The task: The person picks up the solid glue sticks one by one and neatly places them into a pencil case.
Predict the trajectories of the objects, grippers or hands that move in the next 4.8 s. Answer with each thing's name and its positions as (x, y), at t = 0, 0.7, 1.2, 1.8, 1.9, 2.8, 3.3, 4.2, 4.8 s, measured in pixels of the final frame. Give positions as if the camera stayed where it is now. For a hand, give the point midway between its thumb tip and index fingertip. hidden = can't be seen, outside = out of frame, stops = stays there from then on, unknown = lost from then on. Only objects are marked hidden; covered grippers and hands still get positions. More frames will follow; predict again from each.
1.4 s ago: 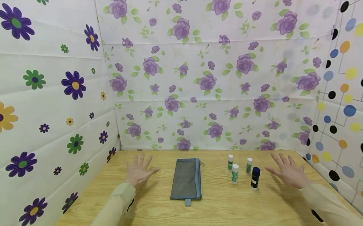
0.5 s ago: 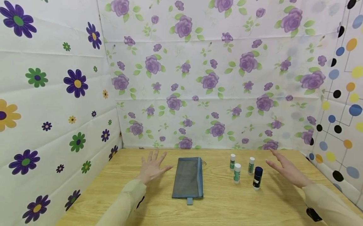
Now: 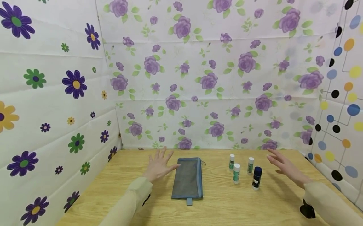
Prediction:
right hand: (265, 152) (260, 155) (258, 157) (255, 163) (255, 163) (253, 168) (252, 170) (252, 172) (254, 169)

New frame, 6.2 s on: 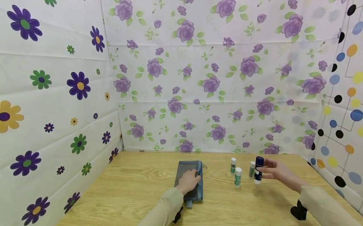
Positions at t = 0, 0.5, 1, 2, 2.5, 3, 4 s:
dark blue glue stick: (259, 170) (255, 165) (252, 161) (238, 159) (233, 158) (226, 157) (212, 162)
right hand: (254, 164) (251, 160) (248, 157) (236, 154) (230, 153) (223, 153) (208, 157)

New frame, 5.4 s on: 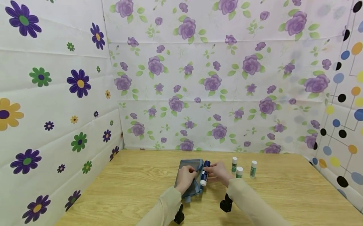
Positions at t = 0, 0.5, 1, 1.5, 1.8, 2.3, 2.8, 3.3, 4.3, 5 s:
dark blue glue stick: (205, 173) (203, 176) (203, 176) (201, 176) (201, 176) (200, 177) (197, 176) stops
right hand: (202, 167) (201, 170) (200, 170) (199, 171) (198, 172) (198, 172) (200, 169) (201, 164) (205, 152) (218, 147)

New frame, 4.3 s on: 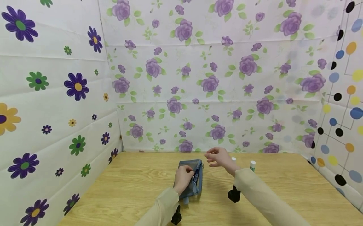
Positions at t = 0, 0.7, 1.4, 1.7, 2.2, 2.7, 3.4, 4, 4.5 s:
right hand: (203, 152) (216, 148) (229, 149) (231, 151) (233, 156) (234, 162) (234, 166) (234, 168) (234, 169)

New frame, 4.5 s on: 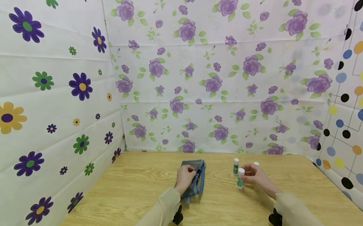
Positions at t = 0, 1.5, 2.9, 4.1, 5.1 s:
green and white glue stick: (240, 178) (235, 176) (224, 171) (218, 170) (211, 172)
right hand: (237, 171) (230, 169) (220, 165) (214, 163) (207, 164)

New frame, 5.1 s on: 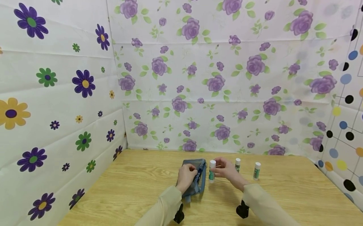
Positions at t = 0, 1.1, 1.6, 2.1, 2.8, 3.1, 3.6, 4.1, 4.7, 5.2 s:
green and white glue stick: (212, 171) (209, 175) (206, 175) (204, 176) (202, 176) (202, 177) (203, 177) (202, 178) (200, 178) (199, 178)
right hand: (209, 163) (206, 166) (204, 168) (202, 168) (200, 170) (200, 170) (200, 171) stops

